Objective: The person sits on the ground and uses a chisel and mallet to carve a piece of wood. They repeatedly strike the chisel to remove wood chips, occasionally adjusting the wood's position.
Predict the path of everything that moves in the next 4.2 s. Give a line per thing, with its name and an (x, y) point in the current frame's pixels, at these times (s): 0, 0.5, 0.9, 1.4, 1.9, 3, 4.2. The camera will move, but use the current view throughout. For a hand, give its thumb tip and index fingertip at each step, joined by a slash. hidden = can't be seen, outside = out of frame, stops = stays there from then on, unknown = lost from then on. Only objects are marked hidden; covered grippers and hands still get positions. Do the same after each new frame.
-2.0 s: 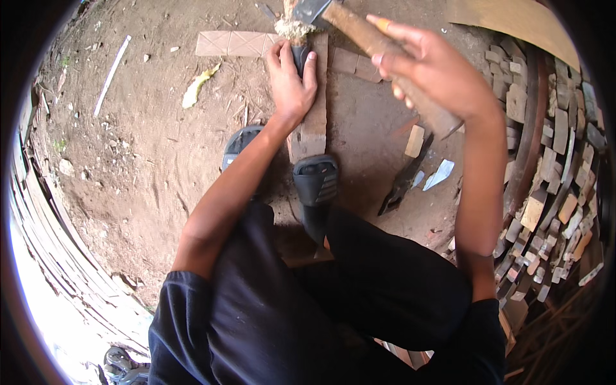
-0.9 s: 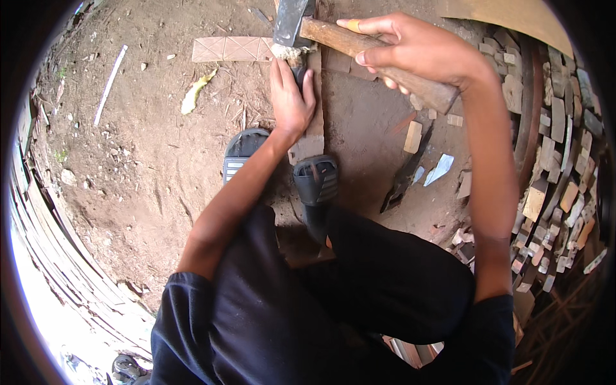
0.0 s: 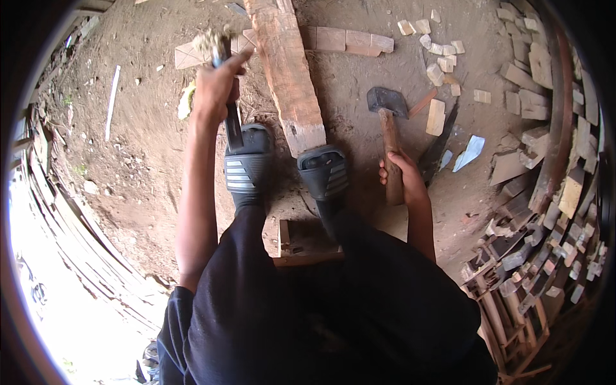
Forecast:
dark chisel with frayed handle: (225, 85) (248, 107) (256, 90) (263, 65) (277, 58) (293, 31) (296, 31)
hatchet with wooden handle: (391, 140) (390, 125) (390, 125) (390, 125) (390, 125) (381, 134) outside
long rough wooden plank: (284, 60) (290, 43) (308, 35) (311, 35) (312, 32) (313, 42) (313, 42)
left hand: (247, 55)/(242, 70) (276, 82)/(268, 89) (289, 68)/(282, 69) (296, 48)/(282, 57) (304, 52)/(283, 56) (319, 11)/(310, 25) (318, 19)/(313, 34)
right hand: (390, 152)/(382, 147) (306, 102)/(331, 81) (308, 75)/(320, 70) (312, 55)/(325, 54) (317, 58)/(329, 54) (365, 153)/(385, 143) (400, 28)/outside

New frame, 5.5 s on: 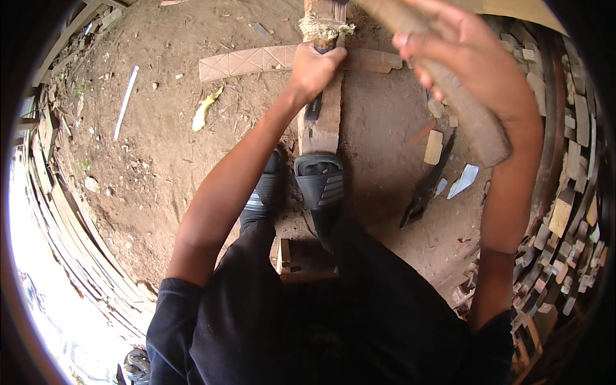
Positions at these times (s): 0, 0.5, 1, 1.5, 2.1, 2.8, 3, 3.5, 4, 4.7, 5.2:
dark chisel with frayed handle: (321, 64) (317, 63) (318, 62) (315, 63) (309, 63) (307, 56) (308, 58) (308, 63) (289, 64) (301, 63) (296, 64)
hatchet with wooden handle: (409, 34) (399, 32) (399, 32) (405, 39) (397, 49) (391, 58) (452, 35) (468, 60) (454, 78) (443, 74) (432, 79)
left hand: (341, 49)/(336, 62) (337, 50)/(330, 63) (337, 47)/(330, 60) (334, 49)/(327, 64) (325, 46)/(315, 56) (322, 56)/(292, 36) (324, 58)/(291, 37) (325, 59)/(292, 39) (310, 59)/(278, 40) (318, 58)/(289, 39) (315, 61)/(286, 42)
right hand: (400, 32)/outside (402, 47)/(389, 2) (399, 43)/outside (402, 48)/(388, 6) (390, 56)/(377, 9) (389, 60)/(375, 14) outside (416, 6)/outside (381, 10)/outside outside (394, 13)/outside

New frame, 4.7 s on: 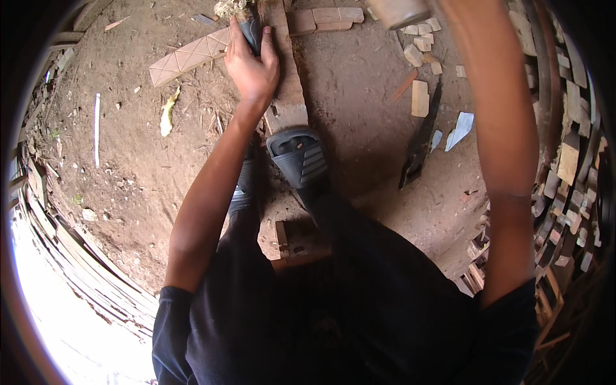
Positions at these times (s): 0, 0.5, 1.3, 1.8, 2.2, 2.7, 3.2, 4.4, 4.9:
dark chisel with frayed handle: (253, 41) (249, 44) (252, 48) (255, 48) (256, 50) (252, 54) (263, 70) (253, 67) (253, 67)
hatchet with wooden handle: (395, 8) (377, 14) (399, 15) (374, 25) (371, 27) (376, 119) (353, 140) (363, 124) (419, 80)
left hand: (266, 32)/(232, 22) (264, 35)/(230, 25) (270, 39)/(236, 28) (275, 41)/(238, 28) (270, 42)/(232, 30) (268, 46)/(233, 33) (257, 40)/(230, 38) (93, 373)/(74, 338) (291, 117)/(306, 121)
right hand: outside outside outside (318, 3)/outside outside (371, 123)/(372, 101) (345, 141)/(326, 142) (336, 154)/(332, 153) (415, 110)/(419, 106)

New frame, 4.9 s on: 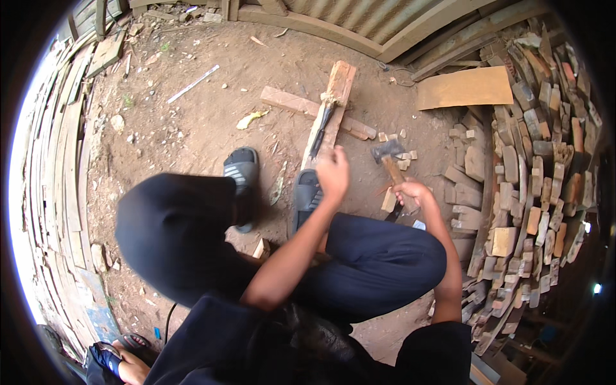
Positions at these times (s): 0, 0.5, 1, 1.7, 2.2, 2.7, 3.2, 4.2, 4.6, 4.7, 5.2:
dark chisel with frayed handle: (323, 123) (323, 123) (322, 124) (326, 125) (324, 126) (327, 127) (326, 132) (307, 106) (332, 127) stops
hatchet with wooden handle: (395, 173) (394, 76) (386, 88) (381, 74) (371, 94) (363, 108) (359, 110) (357, 210) (345, 211) stops
left hand: (337, 149)/(338, 160) (310, 122)/(310, 127) (315, 124)/(311, 128) (318, 127)/(311, 127) (318, 127)/(310, 128) (338, 130)/(315, 128) (332, 133)/(313, 129) (317, 94)/(317, 100) (343, 116)/(340, 121) stops
right hand: (387, 190)/(391, 190) (389, 92)/(401, 80) (384, 98)/(388, 80) (377, 87)/(383, 70) (382, 106)/(382, 89) (374, 120)/(373, 105) (372, 123)/(367, 103) (356, 213)/(345, 209) (342, 209)/(331, 204) stops

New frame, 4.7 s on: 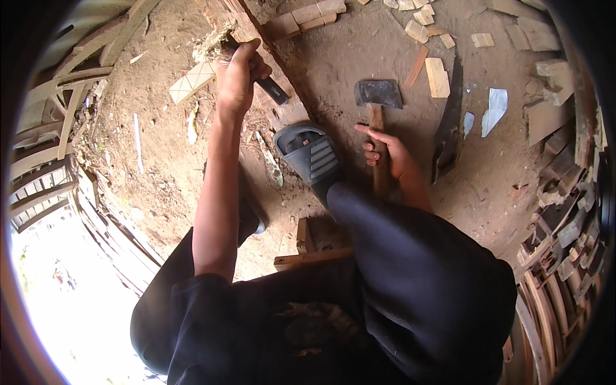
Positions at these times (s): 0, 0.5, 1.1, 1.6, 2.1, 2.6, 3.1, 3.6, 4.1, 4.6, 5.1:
dark chisel with frayed handle: (252, 67) (254, 63) (254, 65) (261, 56) (270, 48) stops
hatchet with wooden handle: (378, 131) (378, 131) (378, 128) outside outside (245, 8) (252, 14) (262, 16) (260, 14) outside outside
left hand: (255, 41)/(255, 51) (258, 38)/(260, 51) (263, 39)/(263, 51) (276, 37)/(278, 48) (279, 33)/(283, 36) (278, 32)/(283, 36) (282, 34)/(285, 40) (274, 29)/(279, 38) (278, 31)/(285, 44) (278, 34)/(284, 45) (276, 35)/(283, 49)
right hand: (371, 133)/(356, 128) (369, 133)/(355, 129) (370, 134)/(360, 132) outside (204, 8)/outside (213, 18)/outside (220, 26)/outside (236, 29)/(255, 0) (227, 15)/outside outside outside

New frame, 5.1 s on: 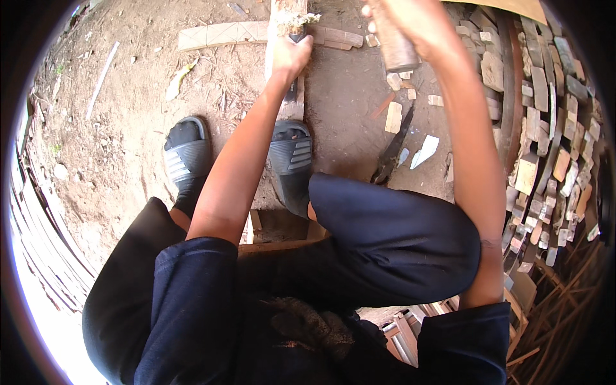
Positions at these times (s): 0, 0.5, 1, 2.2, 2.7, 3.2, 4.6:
hatchet with wooden handle: (388, 21) (423, 22) (346, 27) (386, 28) (397, 28) (404, 32) (347, 31)
left hand: (308, 38)/(303, 52) (305, 40)/(301, 50) (307, 42)/(292, 49) (293, 47)/(269, 33) (298, 47)/(276, 33) (306, 46)/(283, 33) (294, 51)/(275, 46)
right hand: outside outside (322, 3)/(321, 23) outside outside outside (339, 24)/(340, 5)

